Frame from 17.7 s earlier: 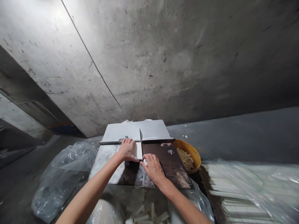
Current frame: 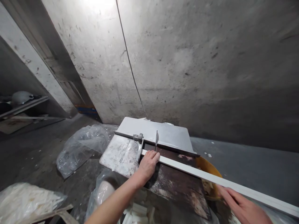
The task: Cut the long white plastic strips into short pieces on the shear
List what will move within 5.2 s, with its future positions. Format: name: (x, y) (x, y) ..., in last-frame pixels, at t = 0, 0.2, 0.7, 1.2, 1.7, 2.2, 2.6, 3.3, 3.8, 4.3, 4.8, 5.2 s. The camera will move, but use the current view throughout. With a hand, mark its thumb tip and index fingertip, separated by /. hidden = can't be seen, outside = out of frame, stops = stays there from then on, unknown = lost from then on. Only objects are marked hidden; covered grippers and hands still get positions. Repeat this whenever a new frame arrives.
long white plastic strips: (220, 181) (219, 180) (228, 176) (235, 170) (234, 171) (224, 172) (225, 175) (236, 171) (241, 163) (248, 174) (236, 170) (239, 171)
sliding cutting table with fence: (152, 159) (152, 159) (152, 159) (151, 157) (151, 158) (151, 158) (151, 158) (151, 158) (152, 151) (152, 156) stops
left hand: (156, 160)/(160, 156) (157, 159)/(160, 157) (163, 164)/(164, 156) (170, 160)/(170, 151) (169, 163)/(166, 153) (158, 161)/(154, 150) (160, 162)/(155, 150) (178, 166)/(168, 150) (180, 161)/(169, 145) (180, 176)/(173, 158) (141, 152)/(143, 146) (148, 144)/(148, 142)
right hand: (213, 187)/(211, 187) (185, 176)/(182, 167) (175, 164)/(171, 159) (177, 156)/(173, 152) (173, 157)/(170, 154) (161, 156)/(157, 152) (163, 156)/(160, 153) (176, 154)/(173, 152) (175, 146)/(172, 144) (174, 154)/(171, 151) (159, 149)/(157, 147) (168, 151)/(165, 148)

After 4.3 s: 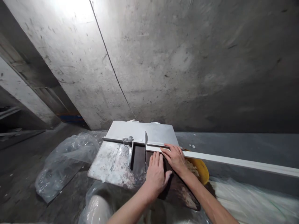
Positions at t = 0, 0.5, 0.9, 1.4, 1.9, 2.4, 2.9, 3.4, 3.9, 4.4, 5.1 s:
long white plastic strips: (221, 159) (213, 157) (215, 157) (224, 155) (218, 158) (223, 159) (226, 151) (225, 159) (220, 159) (222, 150) (228, 161)
sliding cutting table with fence: (142, 159) (142, 159) (143, 155) (142, 152) (142, 156) (142, 155) (142, 147) (142, 155) (142, 155) (141, 147) (142, 155)
left hand: (170, 172)/(162, 155) (132, 155)/(133, 148) (138, 146)/(137, 144) (139, 144)/(139, 144) (140, 185)/(139, 178) (139, 148)/(139, 142) (140, 141)/(139, 139) (139, 172)/(140, 170) (133, 153)/(134, 147) (138, 140)/(138, 139) (139, 176)/(139, 172)
right hand: (163, 151)/(160, 149) (149, 149)/(146, 148) (157, 150)/(154, 147) (159, 147)/(157, 146) (148, 149)/(146, 149) (147, 149)/(144, 148) (160, 143)/(158, 143) (156, 151)/(154, 150) (146, 150)/(144, 149) (160, 144)/(158, 143) (156, 151)/(153, 149)

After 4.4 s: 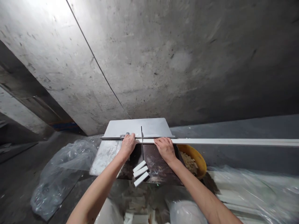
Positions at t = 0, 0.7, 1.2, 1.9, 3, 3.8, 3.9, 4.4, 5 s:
long white plastic strips: (215, 142) (221, 151) (219, 150) (221, 147) (215, 147) (223, 154) (218, 155) (210, 151) (201, 139)
sliding cutting table with fence: (139, 147) (140, 156) (140, 156) (140, 152) (139, 152) (140, 156) (140, 156) (139, 156) (139, 146)
short white plastic pieces: hidden hidden hidden hidden hidden (142, 177) (141, 190) (139, 187) (139, 187)
left hand: (135, 141)/(134, 140) (138, 179)/(138, 174) (135, 153)/(134, 146) (137, 146)/(137, 146) (137, 146)/(135, 143) (136, 168)/(137, 166) (137, 181)/(136, 177) (132, 154)/(133, 147) (135, 141)/(135, 138)
right hand: (157, 143)/(155, 142) (153, 150)/(150, 149) (145, 149)/(141, 148) (158, 146)/(154, 145) (157, 146)/(154, 145) (157, 151)/(154, 150) (152, 150)/(149, 149) (143, 151)/(139, 149) (159, 141)/(155, 141)

